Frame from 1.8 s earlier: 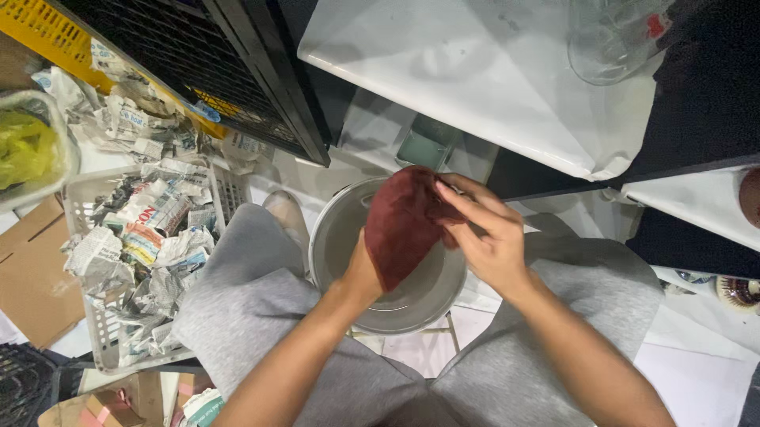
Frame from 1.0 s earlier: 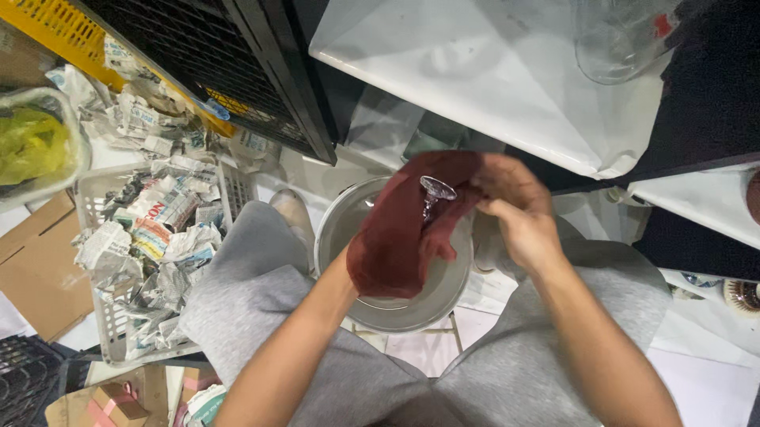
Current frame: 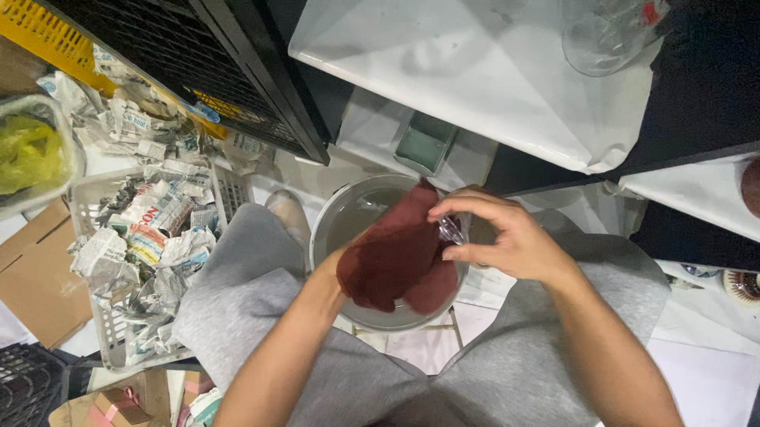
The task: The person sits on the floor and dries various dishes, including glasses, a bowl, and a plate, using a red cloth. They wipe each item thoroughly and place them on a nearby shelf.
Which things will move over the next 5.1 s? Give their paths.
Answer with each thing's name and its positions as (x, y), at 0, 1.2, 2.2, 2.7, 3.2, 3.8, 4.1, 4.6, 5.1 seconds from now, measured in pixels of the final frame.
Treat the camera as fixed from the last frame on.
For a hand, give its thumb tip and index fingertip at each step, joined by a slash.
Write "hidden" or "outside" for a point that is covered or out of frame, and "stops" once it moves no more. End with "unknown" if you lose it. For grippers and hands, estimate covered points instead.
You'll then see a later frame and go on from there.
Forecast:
dark red cloth: (398, 259) (354, 228) (323, 211) (327, 211) (340, 216) (358, 220) (363, 239) (365, 254) (379, 239)
small clear stemmed glass: (444, 231) (424, 227) (450, 201) (441, 201) (437, 204) (447, 203) (438, 218) (432, 242) (428, 239)
left hand: (442, 292)/(448, 264) (398, 249)/(401, 211) (366, 213)/(364, 194) (386, 216)/(382, 194) (386, 208)/(382, 200) (394, 194)/(402, 203) (413, 252)/(431, 216) (402, 276)/(422, 248) (408, 252)/(409, 219)
right hand: (446, 261)/(437, 216) (452, 249)/(454, 210) (478, 215)/(481, 183) (468, 222)/(471, 188) (467, 229)/(469, 188) (472, 225)/(476, 185) (467, 236)/(467, 198) (453, 246)/(460, 226) (439, 225)/(445, 248)

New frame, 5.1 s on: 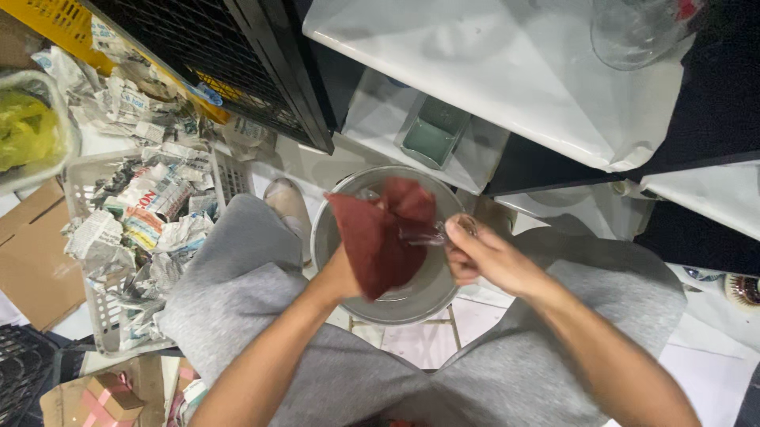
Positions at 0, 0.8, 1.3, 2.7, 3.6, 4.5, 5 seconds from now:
dark red cloth: (382, 235) (396, 235) (399, 233) (405, 224) (401, 230) (416, 264) (410, 263)
small clear stemmed glass: (432, 235) (434, 214) (440, 220) (449, 233) (572, 168) outside hidden
left hand: (412, 248)/(413, 215) (409, 220)/(417, 195) (434, 246)/(451, 220) (419, 245)/(417, 208) (428, 219)/(434, 202) (430, 270)/(446, 253) (418, 262)/(434, 247)
right hand: (443, 222)/(449, 244) (470, 201)/(466, 203) (473, 203)/(473, 208) (480, 204)/(475, 210) (537, 172)/(569, 152) (525, 36)/outside (531, 10)/outside

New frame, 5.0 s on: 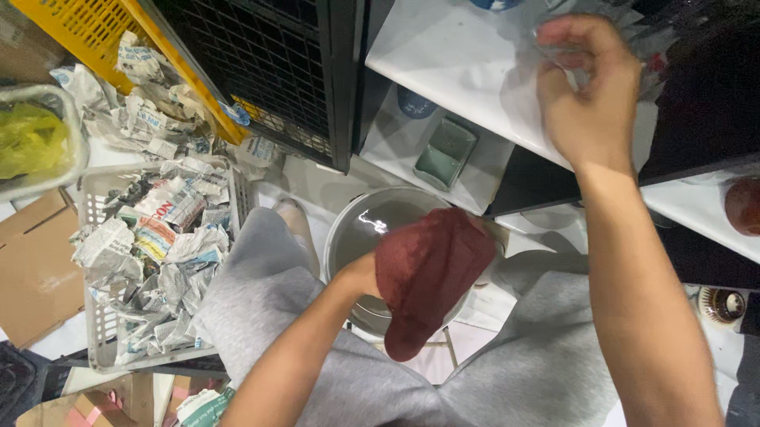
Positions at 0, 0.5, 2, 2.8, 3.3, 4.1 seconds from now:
dark red cloth: (430, 275) (350, 220) (349, 200) (347, 193) (334, 193) (347, 188)
pale green rectangular dish: (445, 153) (445, 153) (436, 192) (420, 252) (426, 245) (461, 205)
left hand: (438, 273)/(451, 261) (342, 202)/(354, 188) (337, 195)/(348, 177) (330, 194)/(342, 175) (306, 187)/(342, 152) (330, 195)/(344, 174)
right hand: (548, 65)/(545, 29) (451, 188)/(445, 192) (470, 214)/(469, 210) (452, 254)/(444, 230) (465, 253)/(463, 239) (479, 223)/(482, 226)

